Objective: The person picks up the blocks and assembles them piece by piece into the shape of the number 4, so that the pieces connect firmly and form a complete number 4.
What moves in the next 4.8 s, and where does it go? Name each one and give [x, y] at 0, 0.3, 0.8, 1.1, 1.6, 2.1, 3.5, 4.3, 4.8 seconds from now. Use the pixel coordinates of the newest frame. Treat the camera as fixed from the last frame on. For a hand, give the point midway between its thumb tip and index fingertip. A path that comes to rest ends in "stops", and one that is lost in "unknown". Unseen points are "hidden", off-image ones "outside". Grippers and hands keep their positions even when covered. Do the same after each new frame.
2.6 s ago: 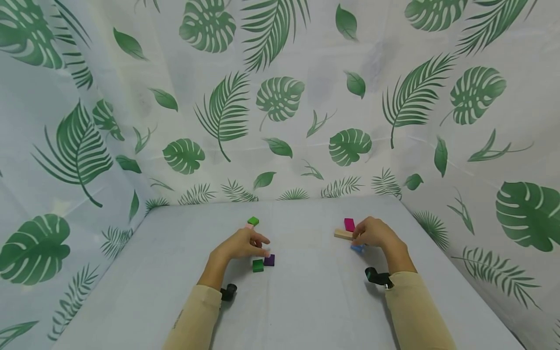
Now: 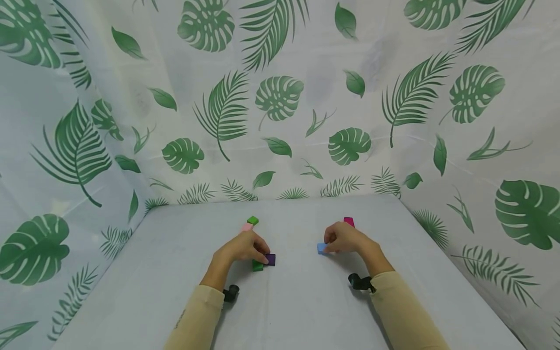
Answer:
dark purple square block: [270, 260] [272, 260] [275, 261] [277, 262] [282, 265] [283, 265] [288, 267] stops
light blue square block: [323, 249] [318, 249] [313, 250] [311, 252] [309, 253] [304, 254] [295, 256] [292, 257] [290, 258]
left hand: [278, 258] [279, 258] [283, 259] [285, 261] [289, 264] [290, 264] [295, 266] stops
right hand: [333, 248] [329, 249] [325, 250] [323, 252] [321, 253] [316, 253] [306, 256] [304, 258] [303, 259]

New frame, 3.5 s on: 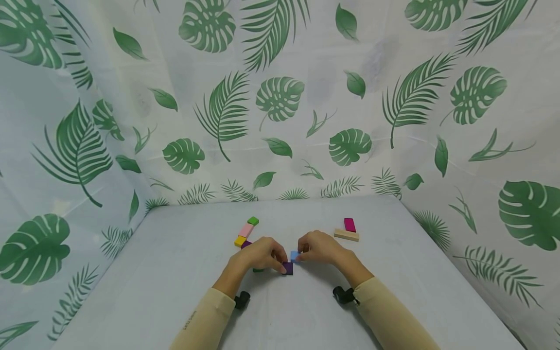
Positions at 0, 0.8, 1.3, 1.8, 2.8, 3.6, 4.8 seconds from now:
left hand: [295, 267] [295, 268] [295, 268] [295, 269] [291, 263] [282, 257] [268, 264]

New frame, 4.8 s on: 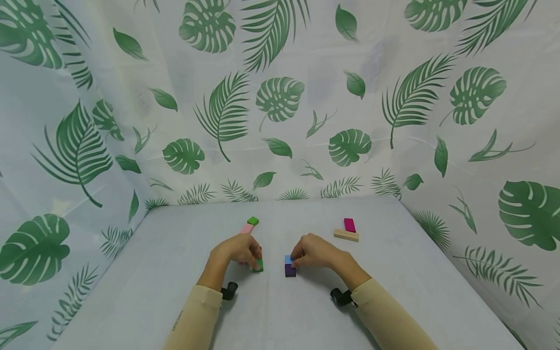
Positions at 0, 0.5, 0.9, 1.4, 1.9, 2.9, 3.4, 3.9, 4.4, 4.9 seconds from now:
dark green square block: [259, 265] [260, 264] [263, 262] [266, 259] [270, 255] [277, 252] [280, 251] [281, 250] [285, 250] [287, 251]
left hand: [268, 264] [270, 263] [272, 261] [274, 259] [278, 255] [286, 250] [288, 249] [290, 250] stops

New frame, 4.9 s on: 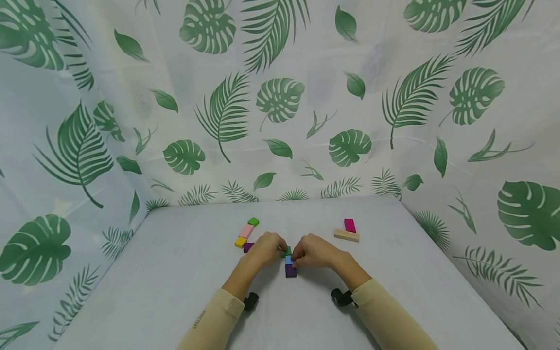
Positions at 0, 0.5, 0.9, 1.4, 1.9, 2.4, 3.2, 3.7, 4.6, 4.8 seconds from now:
left hand: [294, 251] [296, 252] [297, 251] [297, 251] [297, 251] [299, 250] [300, 265] stops
right hand: [301, 264] [301, 264] [301, 264] [301, 264] [301, 264] [301, 264] [302, 265] [306, 254] [320, 240] [322, 238]

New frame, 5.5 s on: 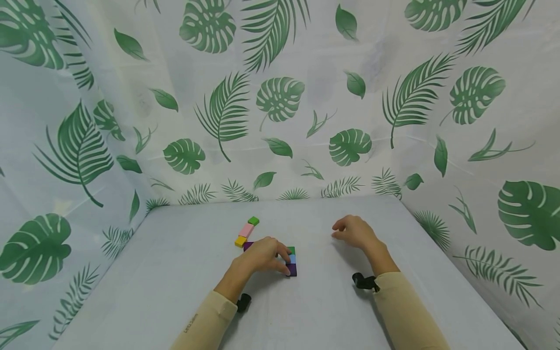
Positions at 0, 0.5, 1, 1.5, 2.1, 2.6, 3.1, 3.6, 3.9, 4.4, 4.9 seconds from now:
long natural wood block: [346, 234] [346, 234] [346, 234] [346, 235] [346, 235] [344, 236] [336, 237] [324, 238] [321, 238] [320, 238] [309, 240]
right hand: [342, 232] [348, 231] [355, 232] [359, 233] [360, 236] [358, 237] [349, 238] [338, 238] [334, 238] [333, 239] [323, 239]

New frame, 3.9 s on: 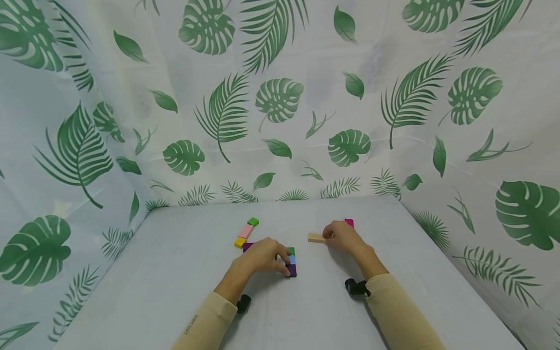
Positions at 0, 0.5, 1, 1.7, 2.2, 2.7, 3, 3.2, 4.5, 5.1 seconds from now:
long natural wood block: [320, 238] [320, 238] [309, 240] [303, 241] [301, 242] [298, 242] [296, 243] [295, 243] stops
right hand: [333, 239] [333, 240] [323, 240] [317, 241] [314, 242] [312, 242] stops

